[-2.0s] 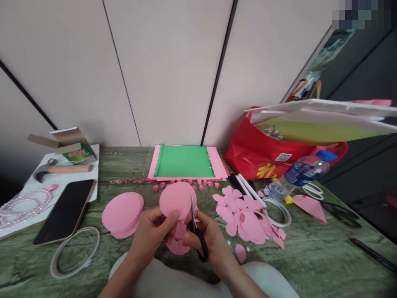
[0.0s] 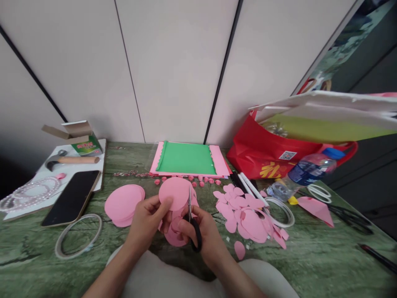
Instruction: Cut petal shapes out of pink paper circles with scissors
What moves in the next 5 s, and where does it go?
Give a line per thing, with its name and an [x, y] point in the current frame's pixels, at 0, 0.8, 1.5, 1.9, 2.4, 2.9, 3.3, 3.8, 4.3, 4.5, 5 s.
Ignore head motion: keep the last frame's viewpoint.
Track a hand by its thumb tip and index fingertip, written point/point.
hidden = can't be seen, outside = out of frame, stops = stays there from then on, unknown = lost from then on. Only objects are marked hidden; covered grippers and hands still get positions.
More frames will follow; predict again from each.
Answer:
black-handled scissors: [193, 222] [190, 223] [191, 222] [188, 224] [187, 222] [189, 219] [186, 221] [185, 225] [186, 224] [185, 223] [186, 221]
left hand: [174, 199]/[168, 217] [183, 208]/[173, 225] [181, 207]/[173, 217] [181, 204]/[172, 219] [177, 204]/[170, 214] [178, 203]/[171, 214] [178, 201]/[172, 216] [181, 207]/[173, 225] [180, 208]/[173, 223] [180, 207]/[172, 223] [179, 203]/[172, 221]
right hand: [173, 224]/[182, 219] [173, 231]/[185, 215] [174, 228]/[182, 217] [170, 232]/[182, 216] [167, 232]/[180, 214] [171, 234]/[181, 218] [169, 234]/[179, 220] [168, 243]/[176, 218] [170, 239]/[174, 217] [169, 238]/[173, 218] [169, 232]/[178, 223]

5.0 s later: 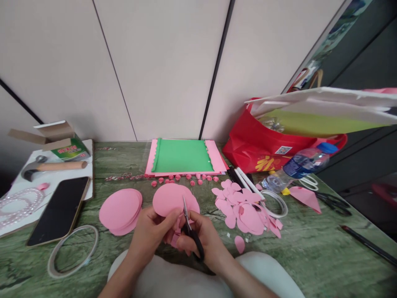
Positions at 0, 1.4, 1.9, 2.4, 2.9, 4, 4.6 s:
left hand: [181, 210]/[175, 230] [181, 211]/[176, 224] [183, 216]/[175, 231] [183, 216]/[177, 224] [180, 211]/[174, 222] [183, 215]/[178, 221] [177, 209]/[171, 218]
right hand: [174, 244]/[181, 230] [174, 243]/[181, 229] [175, 246]/[184, 226] [174, 243]/[184, 225] [176, 237]/[184, 226] [173, 244]/[182, 222] [175, 236]/[184, 226]

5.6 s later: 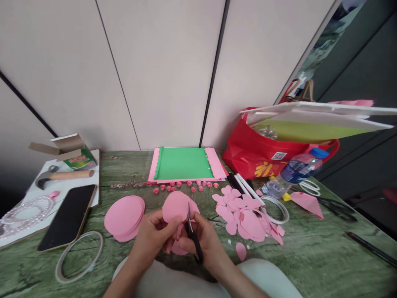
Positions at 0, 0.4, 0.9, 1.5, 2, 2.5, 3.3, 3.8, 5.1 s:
left hand: [184, 220]/[176, 232] [181, 218]/[174, 228] [177, 212]/[171, 225] [182, 215]/[177, 233] [183, 218]/[179, 232] [182, 218]/[175, 232] [177, 212]/[172, 230] [181, 214]/[176, 225] [183, 220]/[177, 226]
right hand: [174, 250]/[184, 229] [175, 249]/[185, 230] [176, 243]/[185, 232] [174, 249]/[179, 238] [177, 252]/[184, 228] [176, 247]/[183, 232] [174, 247]/[181, 237] [174, 250]/[179, 239] [176, 253]/[181, 236]

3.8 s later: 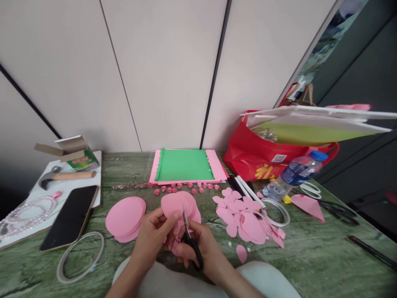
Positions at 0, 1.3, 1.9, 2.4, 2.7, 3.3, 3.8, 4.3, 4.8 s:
left hand: [182, 215]/[177, 226] [184, 221]/[178, 227] [181, 216]/[173, 226] [182, 213]/[176, 231] stops

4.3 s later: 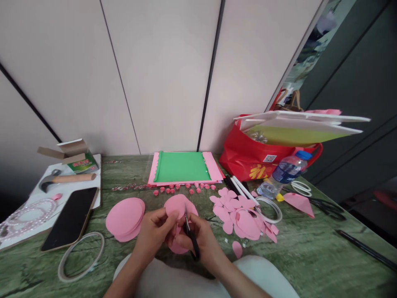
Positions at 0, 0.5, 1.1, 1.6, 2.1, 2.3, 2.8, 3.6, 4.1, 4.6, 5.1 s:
left hand: [180, 214]/[174, 229] [179, 214]/[172, 228] [182, 215]/[178, 230] [182, 216]/[176, 227] [172, 206]/[170, 221] [172, 206]/[172, 219] [180, 213]/[176, 229] [179, 214]/[174, 228] [176, 211]/[171, 227] [179, 216]/[172, 231] [178, 215]/[170, 230]

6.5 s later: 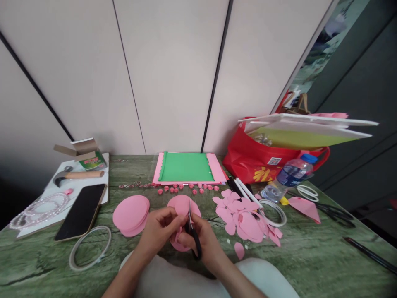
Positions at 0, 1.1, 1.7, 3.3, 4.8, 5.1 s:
black-handled scissors: [193, 233] [192, 230] [189, 234] [244, 197] [203, 207] [207, 208]
pink paper circle: [182, 213] [179, 207] [178, 214] [186, 230] stops
pink paper circle: [130, 213] [130, 213] [130, 213] [136, 212] [164, 189] [179, 197]
left hand: [185, 215]/[179, 227] [176, 208]/[174, 217] [180, 212]/[173, 226] [148, 209]/[141, 201] [162, 195]/[159, 197] [178, 202]/[173, 206]
right hand: [176, 240]/[183, 230] [177, 239]/[183, 234] [174, 245]/[180, 228] [235, 190]/[242, 185] [190, 205]/[192, 202] [196, 200]/[195, 202]

